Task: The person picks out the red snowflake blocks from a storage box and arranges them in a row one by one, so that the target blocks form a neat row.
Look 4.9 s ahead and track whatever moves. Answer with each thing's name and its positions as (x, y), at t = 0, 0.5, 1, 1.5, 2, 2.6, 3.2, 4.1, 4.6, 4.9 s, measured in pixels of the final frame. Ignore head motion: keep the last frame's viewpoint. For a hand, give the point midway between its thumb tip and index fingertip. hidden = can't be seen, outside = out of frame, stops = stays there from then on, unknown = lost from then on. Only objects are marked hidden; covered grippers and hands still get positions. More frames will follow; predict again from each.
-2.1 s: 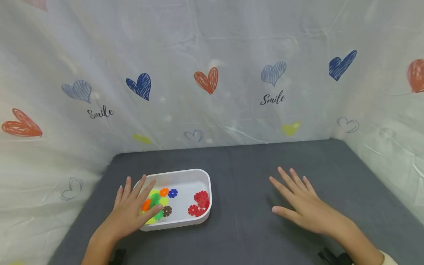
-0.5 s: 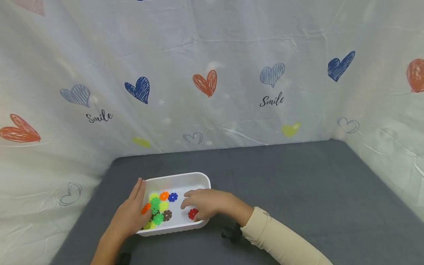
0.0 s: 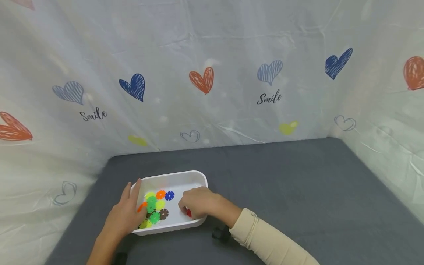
red snowflake block: (188, 212) (187, 217) (187, 210) (187, 203) (188, 194) (206, 178) (226, 184) stops
right hand: (189, 217) (190, 217) (186, 213) (185, 207) (185, 195) (204, 177) (226, 182) (223, 174) (188, 184) (184, 211)

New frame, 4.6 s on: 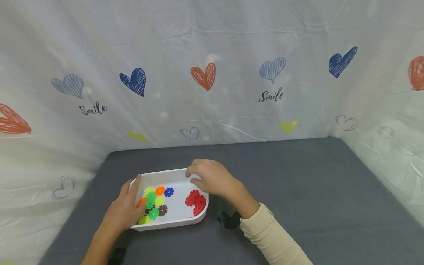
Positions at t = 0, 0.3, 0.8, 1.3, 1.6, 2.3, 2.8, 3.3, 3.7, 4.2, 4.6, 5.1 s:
red snowflake block: hidden hidden hidden hidden hidden (183, 208) (193, 195) (212, 188) (227, 178) (234, 179) stops
right hand: (188, 181) (184, 208) (191, 212) (182, 220) (185, 217) (181, 209) (193, 195) (211, 186) (226, 177) (234, 177) (234, 179) (233, 183)

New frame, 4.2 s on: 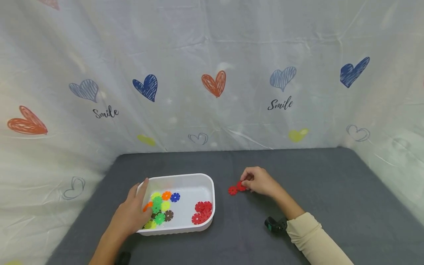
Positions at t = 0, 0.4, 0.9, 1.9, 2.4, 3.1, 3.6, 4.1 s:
right hand: (241, 183) (241, 185) (240, 190) (188, 217) (198, 222) (199, 212) (192, 209) (193, 200)

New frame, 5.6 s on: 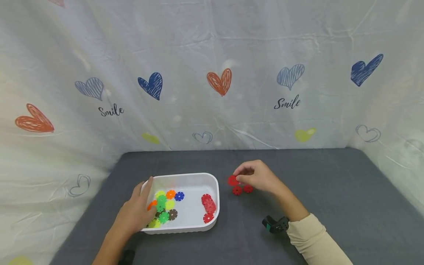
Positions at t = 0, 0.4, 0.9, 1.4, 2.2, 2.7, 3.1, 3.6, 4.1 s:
red snowflake block: (233, 180) (253, 183) (258, 186) (258, 189) hidden hidden hidden (258, 190) (258, 190)
right hand: (235, 179) (254, 180) (258, 186) (257, 190) (245, 191) (242, 191) (242, 191) (256, 189) (258, 191)

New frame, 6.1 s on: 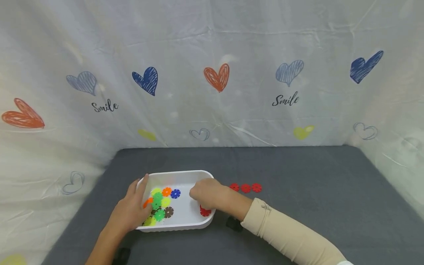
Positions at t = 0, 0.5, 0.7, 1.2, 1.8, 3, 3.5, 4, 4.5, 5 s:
red snowflake block: hidden hidden (197, 199) (201, 197) (223, 188) (260, 186) (267, 186) stops
right hand: (199, 203) (193, 203) (193, 203) (199, 200) (218, 191) (256, 190) (262, 188) (262, 189) (243, 182) (195, 212)

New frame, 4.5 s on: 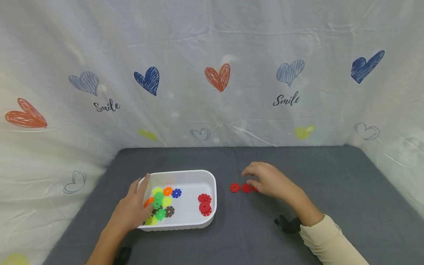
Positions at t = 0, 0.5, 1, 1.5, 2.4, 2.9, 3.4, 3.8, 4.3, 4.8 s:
red snowflake block: hidden hidden hidden hidden (197, 190) (202, 183) (223, 181) (240, 181) (260, 183) (279, 187)
right hand: (244, 181) (196, 211) (199, 210) (199, 203) (196, 191) (203, 183) (221, 182) (239, 182) (259, 180) (277, 184)

